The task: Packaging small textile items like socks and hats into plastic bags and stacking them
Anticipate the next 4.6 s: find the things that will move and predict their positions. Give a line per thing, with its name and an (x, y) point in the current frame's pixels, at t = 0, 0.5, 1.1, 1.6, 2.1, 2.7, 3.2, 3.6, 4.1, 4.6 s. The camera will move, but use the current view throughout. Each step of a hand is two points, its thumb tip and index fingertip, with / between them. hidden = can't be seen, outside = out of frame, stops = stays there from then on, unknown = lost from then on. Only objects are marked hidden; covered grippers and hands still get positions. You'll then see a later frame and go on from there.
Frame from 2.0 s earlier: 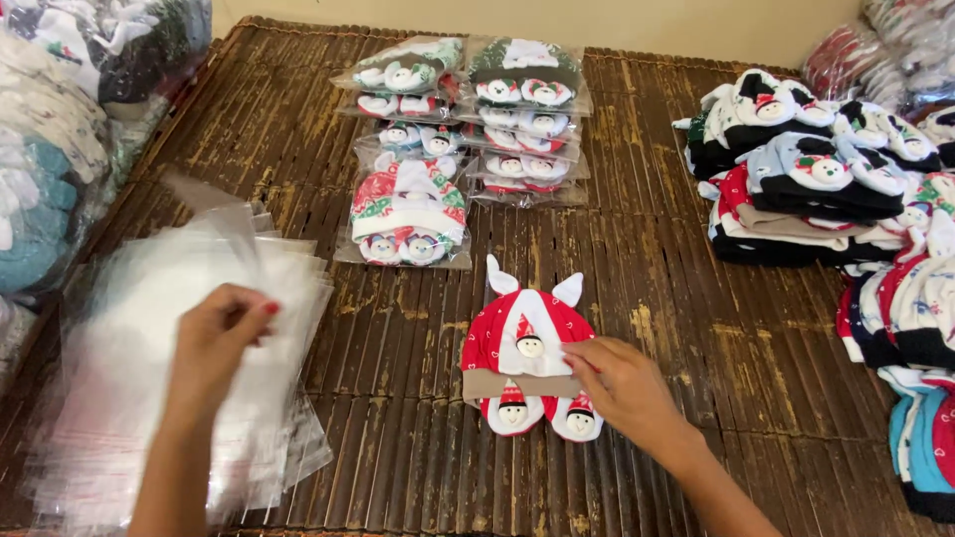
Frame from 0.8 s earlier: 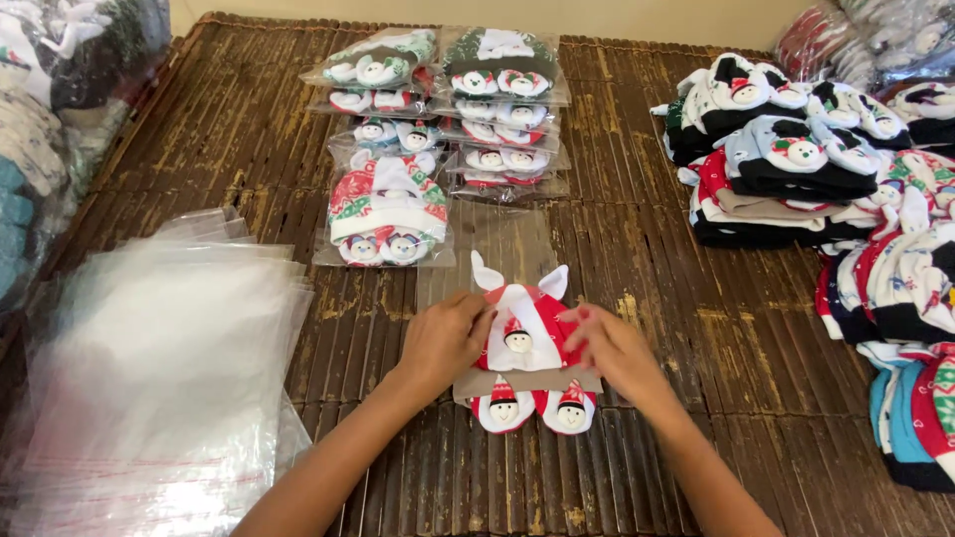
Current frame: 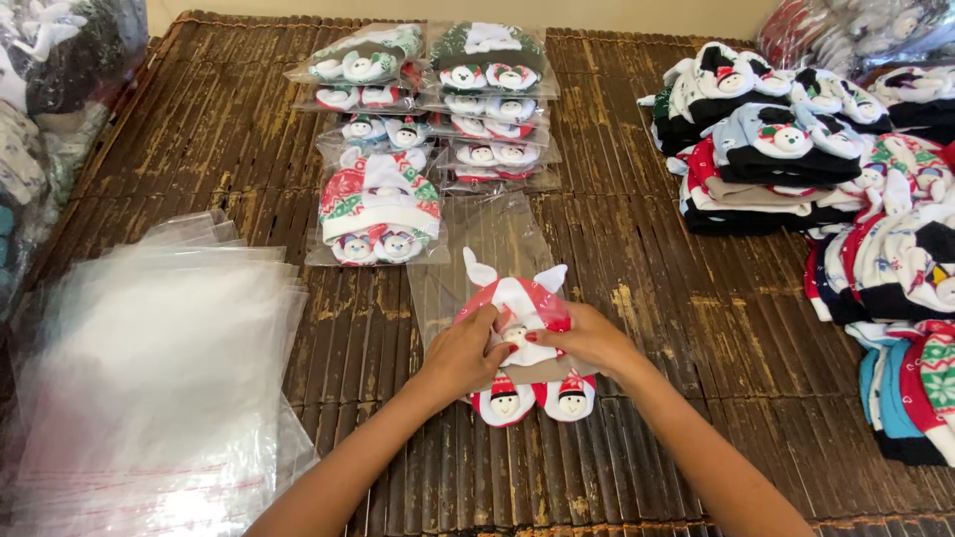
clear plastic bag: (486, 276) (481, 266) (471, 263) (474, 277) (468, 271) (481, 268) (486, 272) (484, 276) (492, 280) (483, 289)
red and white hat and booties set: (522, 343) (522, 353) (549, 414) (538, 396) (536, 398) (536, 401) (541, 400) (542, 389) (544, 383) (555, 358)
left hand: (503, 350)/(494, 333) (492, 326)/(493, 313) (525, 313)/(507, 324) (502, 326)/(511, 328) (499, 315)/(503, 316) (528, 335)/(538, 325) (537, 348)/(551, 335) (520, 357)/(528, 335) (528, 360)/(545, 328) (536, 346)/(546, 311)
right hand: (538, 341)/(536, 328) (522, 350)/(525, 313) (588, 415)/(568, 390) (552, 382)/(554, 316) (515, 380)/(499, 340) (510, 378)/(502, 357) (499, 377)/(498, 356) (608, 370)/(617, 359) (589, 379)/(592, 365) (630, 342)/(610, 342)

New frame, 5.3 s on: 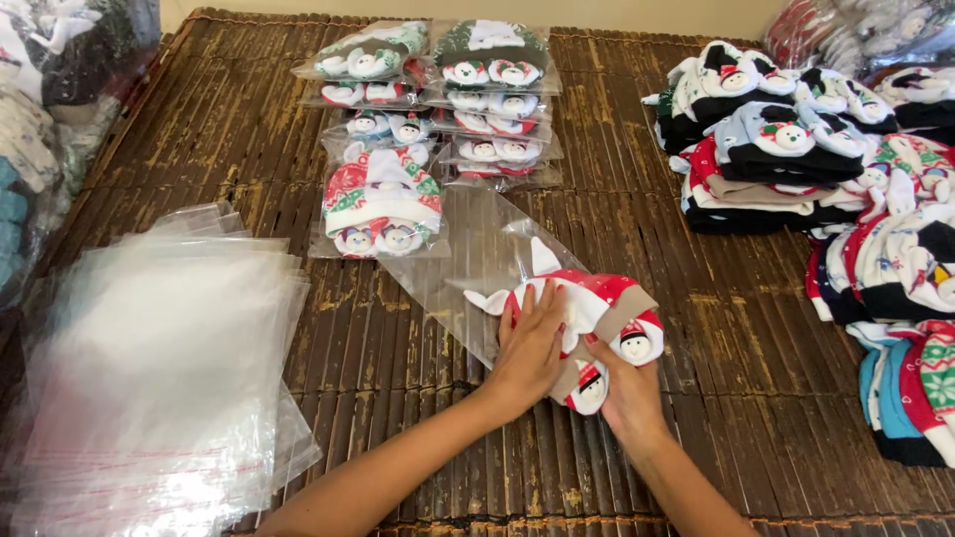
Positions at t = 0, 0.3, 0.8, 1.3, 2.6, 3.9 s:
clear plastic bag: (480, 276) (474, 282) (514, 298) stops
red and white hat and booties set: (575, 328) (553, 331) (549, 335) (530, 335) (530, 337) (515, 280)
left hand: (556, 335)/(563, 288) (566, 350)/(569, 301) (583, 369)/(595, 320) (566, 398)/(591, 350) (561, 390)/(581, 352) (553, 346)/(553, 341)
right hand: (584, 342)/(605, 321) (584, 357)/(584, 335) (575, 355)/(572, 332) (549, 372)/(543, 349) (571, 446)/(563, 392) (535, 377)/(535, 331)

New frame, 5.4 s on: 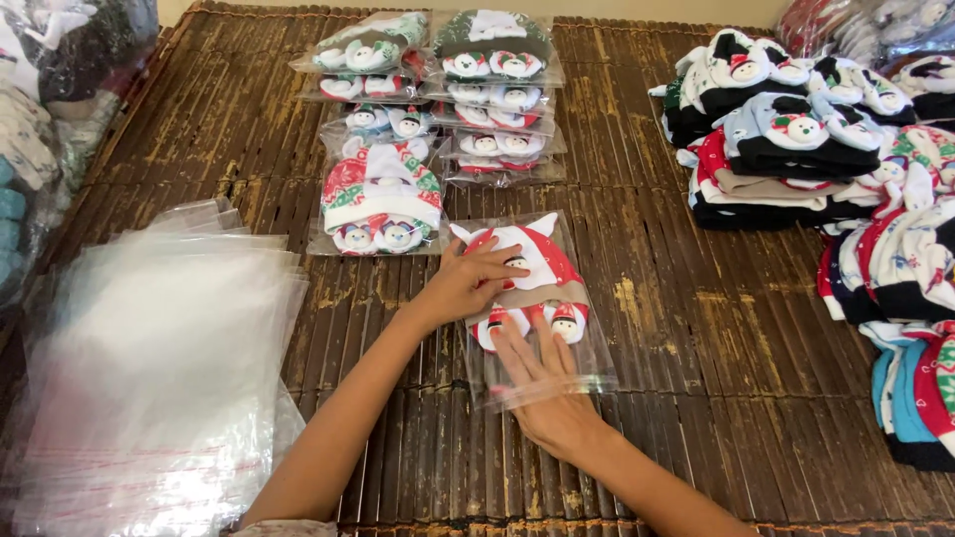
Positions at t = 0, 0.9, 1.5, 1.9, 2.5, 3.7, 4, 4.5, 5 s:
clear plastic bag: (530, 309) (528, 312) (522, 315) (513, 299) (509, 282) (496, 240) (393, 172) (383, 174) (370, 208)
red and white hat and booties set: (522, 283) (517, 286) (514, 285) (510, 276) (511, 278) (503, 242) (398, 175) (386, 178) (372, 208)
bagged red and green patterned hat set: (380, 198) (380, 198) (380, 198) (380, 198) (380, 198) (380, 198) (380, 198) (380, 198) (347, 241)
left hand: (499, 284)/(523, 278) (447, 319)/(443, 295) (460, 355)/(457, 354) (441, 339)/(445, 337) (416, 334)/(439, 326) (447, 276)/(441, 257) (347, 207)/(329, 180) (338, 219)/(330, 196) (317, 245)/(318, 236)
right hand: (498, 387)/(494, 332) (546, 422)/(550, 356) (598, 324)/(596, 335) (602, 319)/(599, 323) (595, 338)/(587, 336) (571, 289)/(572, 273) (468, 222)/(462, 205) (446, 210)/(469, 202) (433, 229)/(443, 226)

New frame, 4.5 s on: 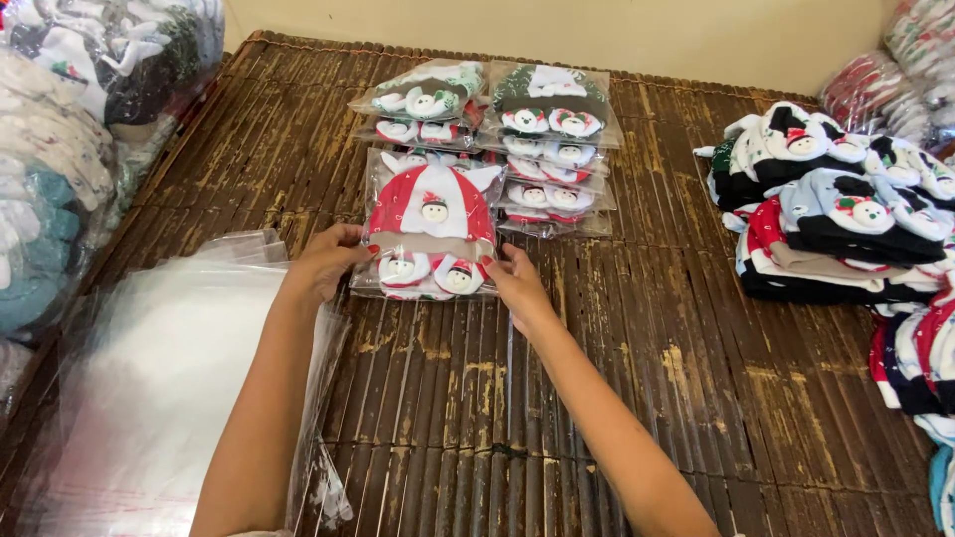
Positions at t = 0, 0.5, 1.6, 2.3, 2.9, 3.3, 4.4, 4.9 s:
clear plastic bag: (431, 224) (417, 259) (421, 233) stops
red and white hat and booties set: (431, 224) (417, 255) (421, 232) stops
bagged red and green patterned hat set: (424, 280) (415, 323) (419, 299) hidden hidden hidden hidden hidden
stack of assorted baby hats: (828, 264) (828, 264) (828, 264) (828, 264) (823, 255) (824, 263) (872, 451) (872, 451)
light blue hat with black brim: (852, 219) (852, 219) (852, 219) (852, 219) (839, 219) (836, 227) (843, 380) (915, 400)
light blue bootie with bear face: (859, 204) (859, 204) (859, 204) (859, 204) (839, 204) (837, 218) (862, 389) (686, 407)
light blue bootie with bear face: (922, 210) (922, 210) (922, 210) (922, 210) (902, 210) (900, 221) hidden hidden
left hand: (377, 259)/(371, 234) (355, 285)/(355, 274) (402, 288)/(413, 296) (435, 330)/(436, 321) (489, 389)/(504, 391) (494, 380)/(508, 387) (506, 407)/(518, 412) (520, 410)/(536, 416)
right hand: (486, 257)/(507, 248) (473, 278)/(480, 272) (480, 277)/(490, 253) (493, 294)/(515, 258) (728, 280)/(719, 251) (720, 281)/(725, 282) (818, 460)/(855, 353) outside/(941, 337)

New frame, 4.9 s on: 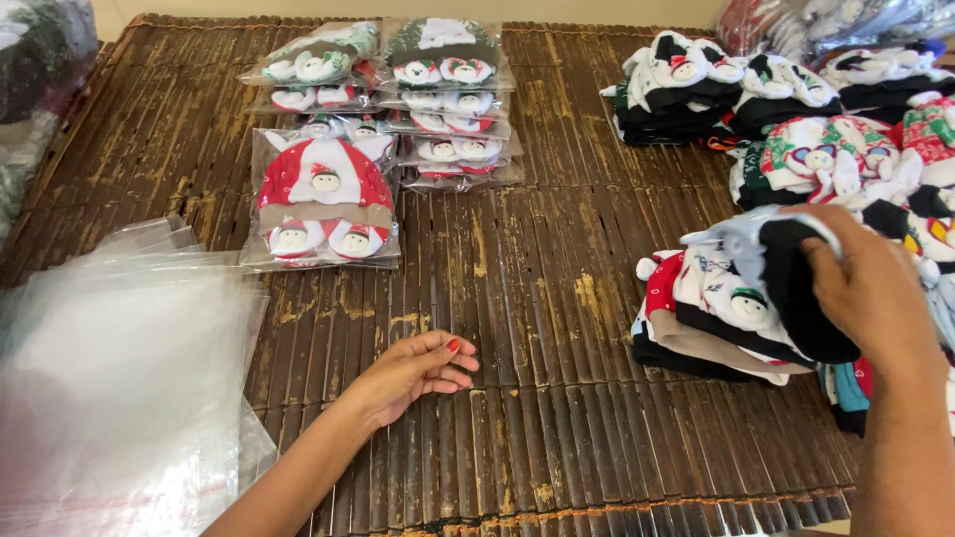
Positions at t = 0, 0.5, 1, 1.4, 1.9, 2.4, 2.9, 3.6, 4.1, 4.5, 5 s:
light blue hat with black brim: (783, 276) (497, 338) (489, 337) (491, 335) (492, 333) (497, 335) (487, 337) (497, 316) stops
light blue bootie with bear face: (598, 318) (483, 354) (473, 361) (481, 351) (481, 351) (481, 351) (496, 323) (493, 361) (488, 368) (481, 377) (475, 376)
light blue bootie with bear face: hidden (530, 349) (522, 354) (527, 343) (530, 341) (579, 339) (589, 328) stops
left hand: (453, 348)/(471, 352) (458, 312)/(465, 314) (466, 309)/(452, 277) (461, 298)/(437, 260) (457, 293)/(436, 252) (449, 279)/(436, 241) (478, 310)/(474, 315) (477, 352)/(488, 339) (496, 358)/(495, 351) (470, 351)/(488, 336) (466, 352)/(493, 333)
right hand: (817, 252)/(797, 217) (482, 430)/(456, 354) (513, 325)/(525, 311) (531, 313)/(529, 302) (538, 308)/(537, 301) (591, 315)/(578, 286) (523, 337)/(508, 332) (505, 383)/(498, 377) (475, 402)/(484, 387) (530, 396)/(509, 370) (490, 388)/(485, 368)

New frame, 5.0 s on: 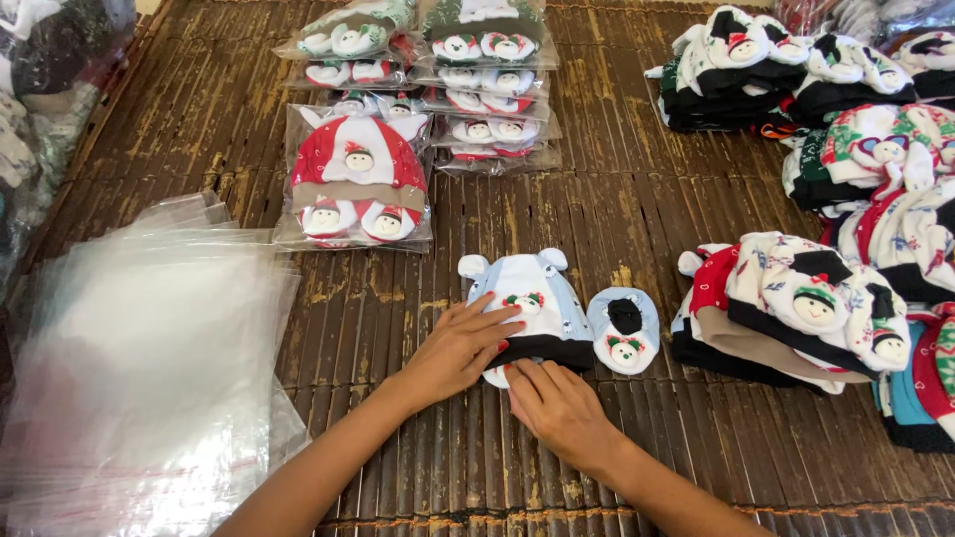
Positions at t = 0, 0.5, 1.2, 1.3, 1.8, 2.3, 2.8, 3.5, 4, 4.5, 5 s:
light blue bootie with bear face: (501, 373) (503, 381) (516, 389) (516, 389) (516, 389) (516, 389) (516, 389) (516, 389) (516, 389) (500, 380) (500, 385)
light blue bootie with bear face: (624, 330) (624, 330) (624, 330) (625, 327) (625, 321) (534, 372) (565, 366) (565, 380) (555, 380) (568, 380) (568, 380)
left hand: (491, 347)/(520, 329) (496, 351)/(520, 326) (507, 348)/(523, 315) (508, 343)/(525, 313) (543, 354)/(537, 356) (537, 328)/(541, 324) (538, 355)/(549, 346) (528, 361)/(544, 348) (494, 357)/(506, 351) (490, 356)/(505, 349) (485, 352)/(504, 350)
right hand: (515, 385)/(511, 365) (510, 407)/(508, 380) (629, 335)/(608, 330) (656, 332)/(634, 323) (627, 346)/(618, 327) (540, 412)/(523, 389) (556, 397)/(551, 359) (587, 368)/(579, 357) (563, 387)/(547, 377) (514, 404)/(507, 384) (509, 413)/(503, 391)

